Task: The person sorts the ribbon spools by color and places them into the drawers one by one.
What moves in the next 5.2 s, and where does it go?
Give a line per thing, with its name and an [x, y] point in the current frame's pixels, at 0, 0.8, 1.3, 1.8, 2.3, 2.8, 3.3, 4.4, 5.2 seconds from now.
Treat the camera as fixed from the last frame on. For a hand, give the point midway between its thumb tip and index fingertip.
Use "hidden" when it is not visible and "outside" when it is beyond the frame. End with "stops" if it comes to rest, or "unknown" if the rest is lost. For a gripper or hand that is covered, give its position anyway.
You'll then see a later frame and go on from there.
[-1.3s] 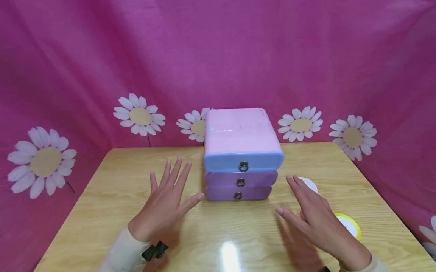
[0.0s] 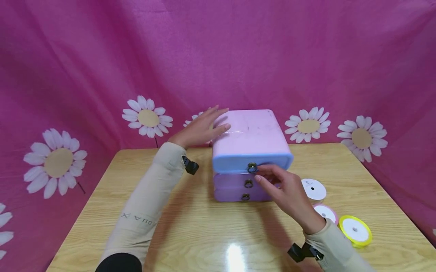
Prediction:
blue drawer with ring pull: [253, 163] [252, 162] [254, 162] [255, 162] [256, 167] [257, 172] [258, 177] [263, 189] [263, 192]
left hand: [231, 119] [240, 122] [240, 121] unknown
right hand: [258, 173] [255, 170] [257, 169] [258, 168] [261, 174] [263, 183] [266, 192] [276, 217] [276, 224]

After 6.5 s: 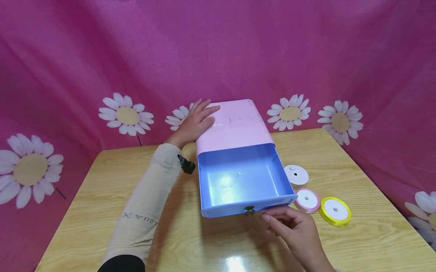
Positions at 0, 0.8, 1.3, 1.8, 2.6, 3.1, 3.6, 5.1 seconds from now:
white ribbon spool: [296, 176] [296, 176] [296, 176] [296, 176] [295, 176] [293, 175] [293, 175] [300, 161]
right hand: [266, 212] [300, 195] [302, 178] [299, 165] [291, 172] [289, 173] [288, 174] [294, 161]

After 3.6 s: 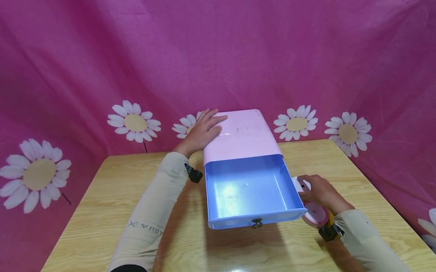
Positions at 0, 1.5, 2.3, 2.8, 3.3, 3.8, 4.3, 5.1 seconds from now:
white ribbon spool: [300, 186] [309, 172] [313, 164] [302, 162] [277, 171] [264, 175] [253, 180] [248, 181]
right hand: [295, 184] [302, 172] [308, 164] [300, 166] [278, 176] [266, 179] [254, 182] [249, 184]

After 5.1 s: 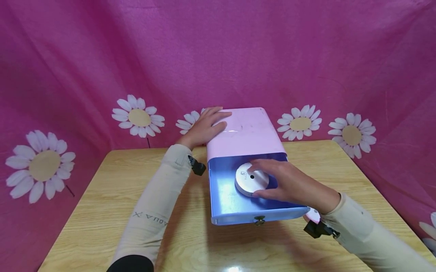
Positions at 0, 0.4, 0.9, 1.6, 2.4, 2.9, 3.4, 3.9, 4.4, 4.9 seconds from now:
right hand: [252, 182] [252, 180] [262, 181] [279, 207] [278, 232] [272, 226] [267, 225] [265, 224] [265, 222] [266, 221]

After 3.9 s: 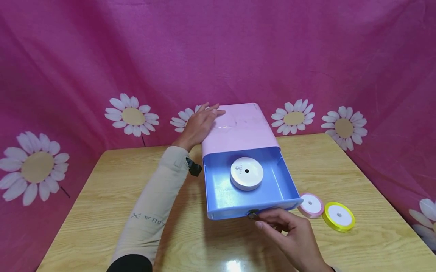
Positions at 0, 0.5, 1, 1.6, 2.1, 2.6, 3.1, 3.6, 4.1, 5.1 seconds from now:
blue drawer with ring pull: [250, 186] [250, 186] [251, 185] [251, 183] [250, 181] [248, 176] [246, 171] [244, 167] [244, 163] [242, 159]
right hand: [260, 218] [260, 215] [261, 214] [261, 208] [260, 199] [255, 190] [250, 181] [249, 174] [248, 169] [248, 162]

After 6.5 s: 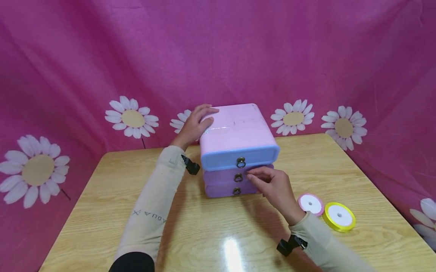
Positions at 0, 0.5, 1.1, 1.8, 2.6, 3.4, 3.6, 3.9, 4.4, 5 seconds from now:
purple drawer with ring pull: [238, 175] [238, 175] [237, 175] [236, 176] [237, 178] [239, 181] [239, 182] [239, 184] [240, 187] [243, 191]
right hand: [249, 174] [244, 180] [243, 179] [243, 180] [246, 183] [249, 188] [250, 190] [250, 194] [252, 200] [255, 208]

